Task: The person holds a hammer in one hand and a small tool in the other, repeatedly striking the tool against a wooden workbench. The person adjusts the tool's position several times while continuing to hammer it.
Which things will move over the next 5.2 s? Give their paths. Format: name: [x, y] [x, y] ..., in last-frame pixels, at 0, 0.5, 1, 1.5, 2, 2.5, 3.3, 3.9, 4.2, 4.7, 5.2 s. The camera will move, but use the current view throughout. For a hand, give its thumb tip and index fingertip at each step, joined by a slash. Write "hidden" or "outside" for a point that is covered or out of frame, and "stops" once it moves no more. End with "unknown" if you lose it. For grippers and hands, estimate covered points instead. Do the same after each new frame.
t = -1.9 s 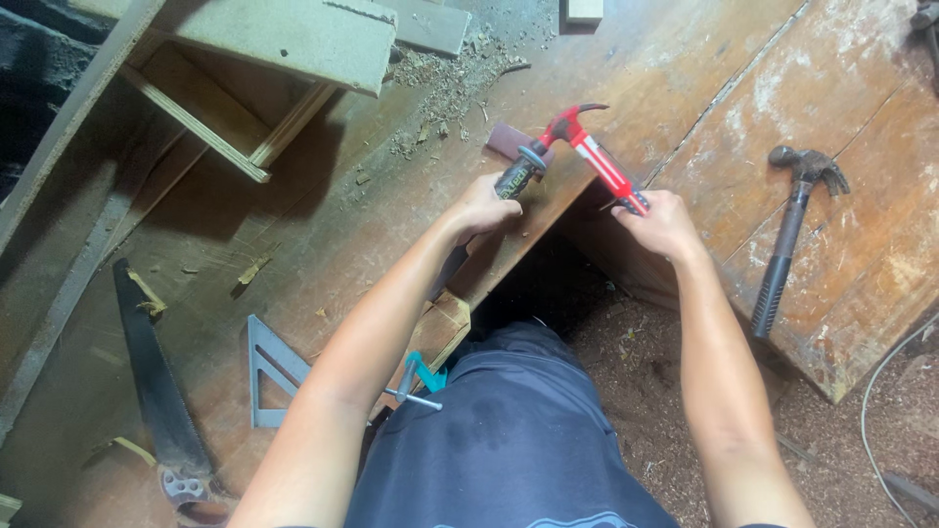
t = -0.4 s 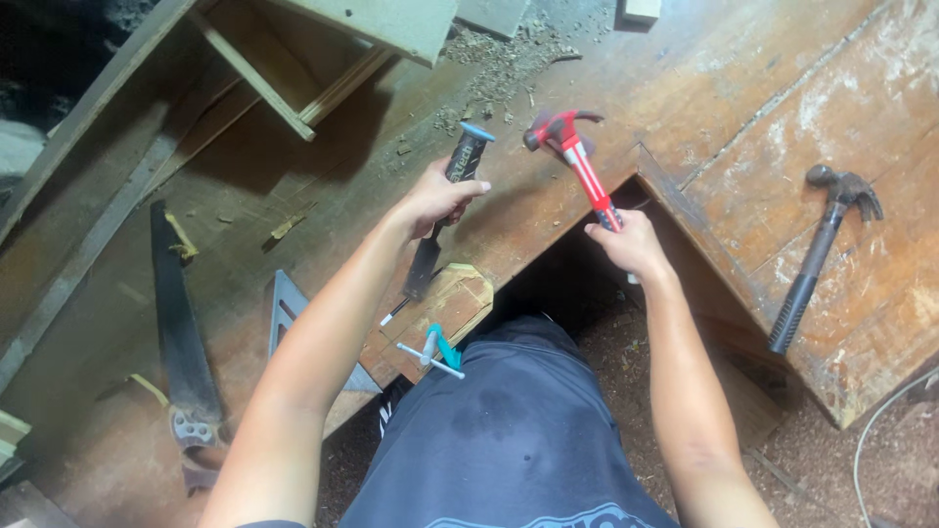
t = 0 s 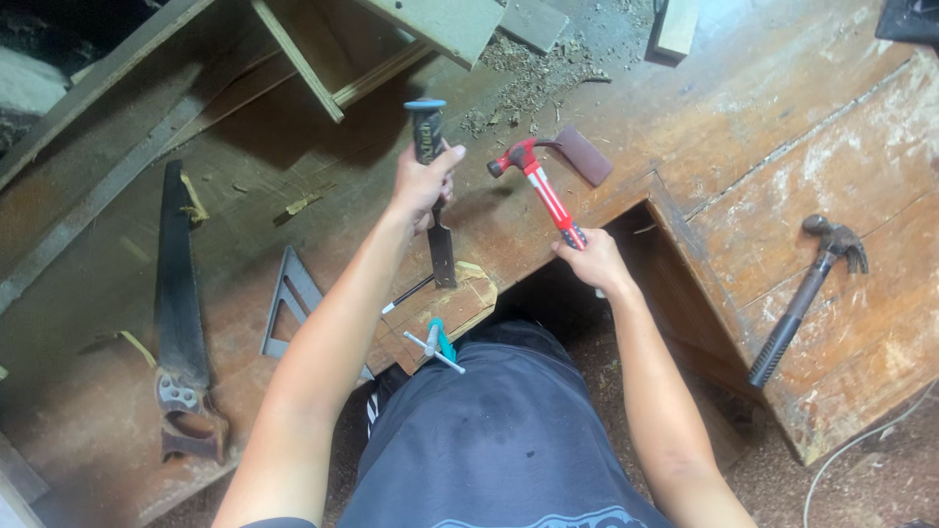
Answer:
red claw hammer: [546, 197] [501, 207] [488, 203] [466, 221] [473, 228] [491, 223] [553, 225] [569, 236] [618, 258] [654, 251] [643, 240]
wood chisel with blue cap: [434, 198] [356, 227] [318, 260] [292, 334] [313, 362] [391, 248] [473, 214] [491, 217] [526, 224] [530, 216] [521, 211]
left hand: [463, 152]/[447, 154] [327, 173]/[328, 190] [259, 244]/[275, 228] [256, 360]/[265, 325] [275, 351]/[281, 346] [402, 214]/[409, 196] [533, 175]/[534, 153] [557, 192]/[557, 179] [598, 206]/[592, 192] [593, 191]/[589, 176] [587, 182]/[581, 166]
right hand: [556, 246]/[569, 253] [514, 247]/[530, 251] [494, 248]/[515, 253] [482, 267]/[505, 275] [488, 269]/[506, 276] [499, 265]/[522, 275] [544, 270]/[562, 285] [556, 279]/[572, 299] [591, 295]/[601, 317] [620, 286]/[628, 306] [614, 278]/[625, 302]

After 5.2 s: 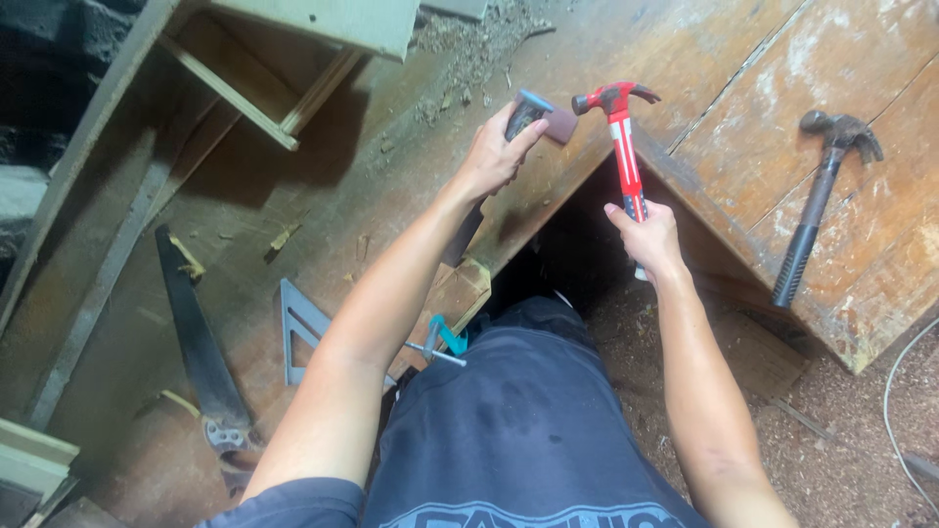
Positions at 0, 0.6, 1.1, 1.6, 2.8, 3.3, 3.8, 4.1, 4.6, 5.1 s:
red claw hammer: [627, 161] [627, 109] [669, 98] [630, 130] [666, 106] [630, 129] [680, 102] [682, 99] [641, 128] [659, 116]
left hand: [546, 122]/[539, 109] [552, 141]/[542, 139] [554, 146]/[546, 139] [555, 150]/[551, 138] [555, 153]/[554, 136] [553, 152]/[553, 131] [547, 147]/[547, 127] [548, 149]/[547, 130] stops
right hand: [609, 208]/[626, 227] [651, 157]/[671, 163] [672, 158]/[686, 164] [652, 170]/[669, 173] [663, 171]/[683, 189] [657, 174]/[673, 183] [659, 171]/[672, 186] [664, 170]/[678, 187] [658, 176]/[676, 189] [654, 179]/[680, 199]

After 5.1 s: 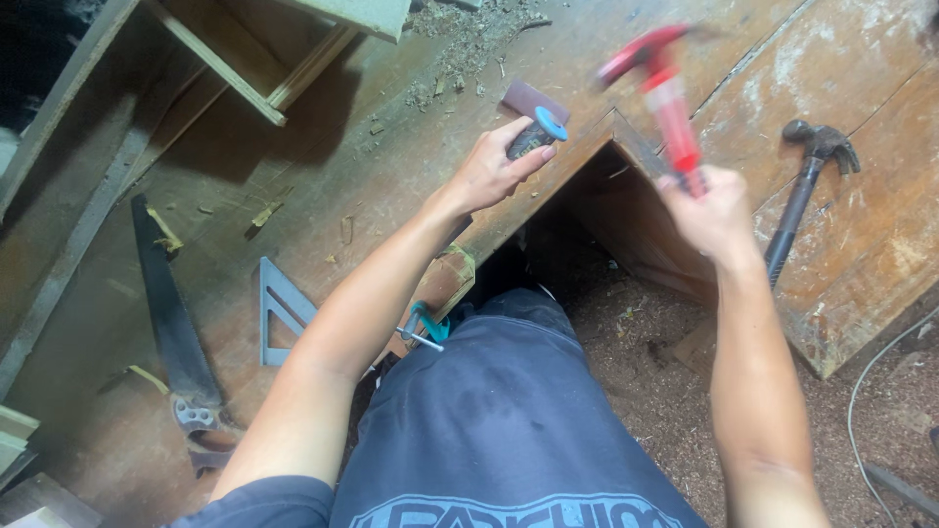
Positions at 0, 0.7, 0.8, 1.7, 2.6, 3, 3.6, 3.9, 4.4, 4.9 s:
red claw hammer: [672, 120] [634, 141] [648, 126] [652, 140] [682, 126] [698, 109] [634, 133] [623, 132] [704, 84] [680, 97]
left hand: [552, 152]/[553, 132] [551, 152]/[551, 132] [550, 151]/[550, 128] [550, 152]/[550, 131] [548, 156]/[548, 140] [548, 149]/[546, 135] [544, 146]/[541, 138] stops
right hand: [661, 184]/[686, 206] [649, 186]/[666, 206] [651, 185]/[665, 204] [677, 188]/[688, 192] [665, 188]/[677, 202] [674, 179]/[687, 204] [648, 185]/[661, 195] [639, 186]/[655, 190] [684, 148]/[701, 169] [671, 159]/[686, 171]

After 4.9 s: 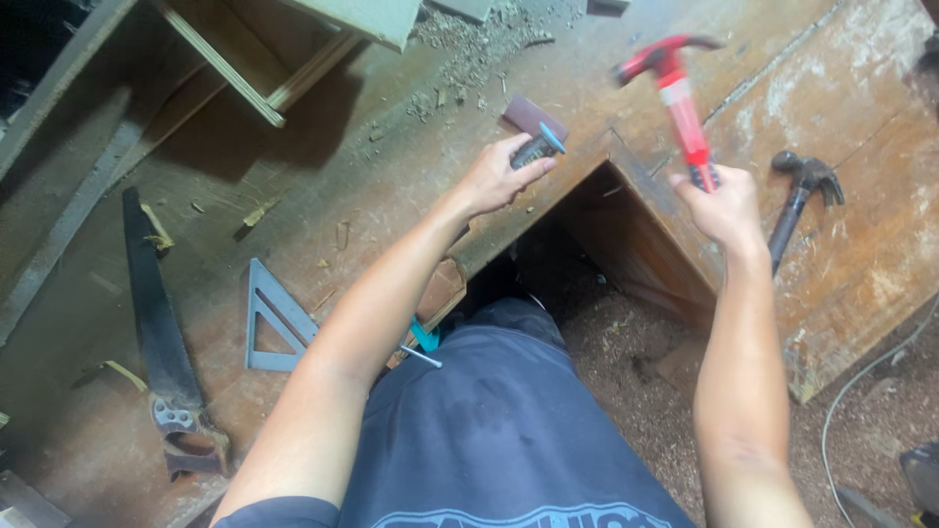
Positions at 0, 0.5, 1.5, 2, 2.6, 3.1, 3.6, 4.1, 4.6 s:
red claw hammer: [685, 122] [690, 118] [660, 124] [657, 120] [619, 150] [642, 119] [654, 126] [574, 171] [560, 177]
wood chisel with blue cap: [491, 189] [494, 188] [485, 189] [489, 188] [486, 189] [483, 190] [485, 182] [440, 231] [442, 220]
left hand: [551, 164]/[545, 154] [552, 162]/[547, 153] [530, 180]/[536, 152] [531, 178]/[536, 153] [529, 179]/[529, 157] [526, 177]/[530, 157] [524, 171]/[522, 150] [480, 212]/[478, 185] [481, 199]/[465, 180]
right hand: [674, 180]/[688, 193] [662, 180]/[674, 190] [666, 184]/[685, 197] [653, 184]/[666, 188] [642, 204]/[658, 208] [645, 180]/[665, 191] [634, 189]/[645, 196] [575, 215]/[588, 223] [562, 224]/[579, 232]

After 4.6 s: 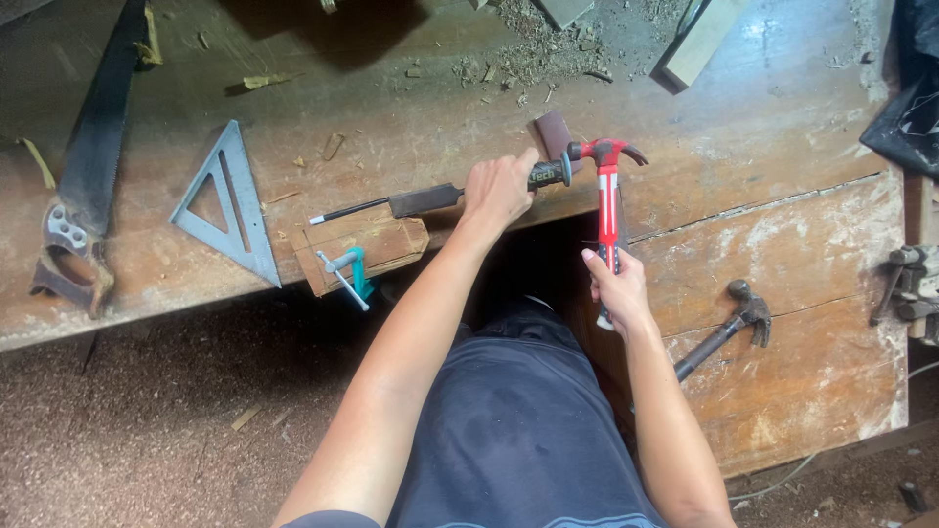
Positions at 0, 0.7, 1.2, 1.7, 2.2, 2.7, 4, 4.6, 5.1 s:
red claw hammer: [607, 213] [617, 211] [611, 212] [629, 211] [613, 214] [627, 216] [659, 180] [651, 193] [622, 193]
left hand: [527, 189]/[525, 164] [523, 189]/[521, 167] [517, 193]/[517, 171] [517, 190]/[517, 168] [517, 193]/[514, 169] [514, 190]/[515, 171] [513, 180]/[511, 159] stops
right hand: [585, 252]/[594, 267] [605, 254]/[610, 243] [596, 247]/[605, 252] [610, 242]/[619, 249] [595, 250]/[609, 250] [603, 244]/[612, 247] [624, 222]/[636, 224] [618, 227]/[627, 230] [601, 236]/[610, 228]

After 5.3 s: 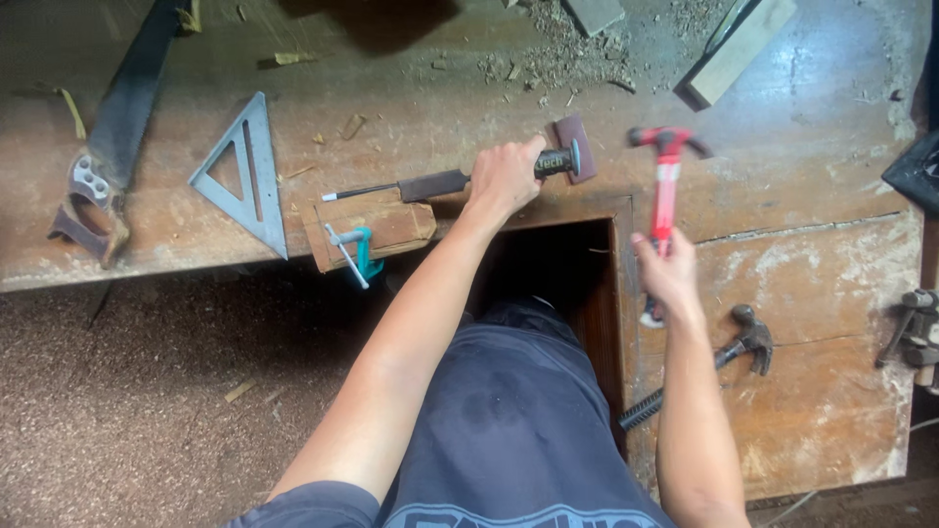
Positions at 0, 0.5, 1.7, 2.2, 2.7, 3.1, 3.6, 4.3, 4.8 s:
red claw hammer: [665, 202] [649, 204] [714, 194] [700, 195] [621, 198] [608, 184] [630, 196] stops
wood chisel with blue cap: [491, 175] [486, 175] [480, 175] [482, 175] [406, 189] [461, 185] [499, 168] [481, 168] [490, 170]
left hand: [533, 177]/[532, 154] [530, 173]/[531, 153] [525, 172]/[525, 155] [524, 175]/[521, 157] [447, 180]/[447, 159] [508, 194]/[508, 168] [545, 177]/[554, 146] [527, 170]/[532, 155] [534, 166]/[539, 150]
right hand: [633, 237]/[643, 242] [620, 238]/[631, 244] [659, 224]/[669, 237] [659, 230]/[671, 238] [598, 235]/[609, 243] [582, 221]/[596, 228] [601, 233]/[614, 238] stops

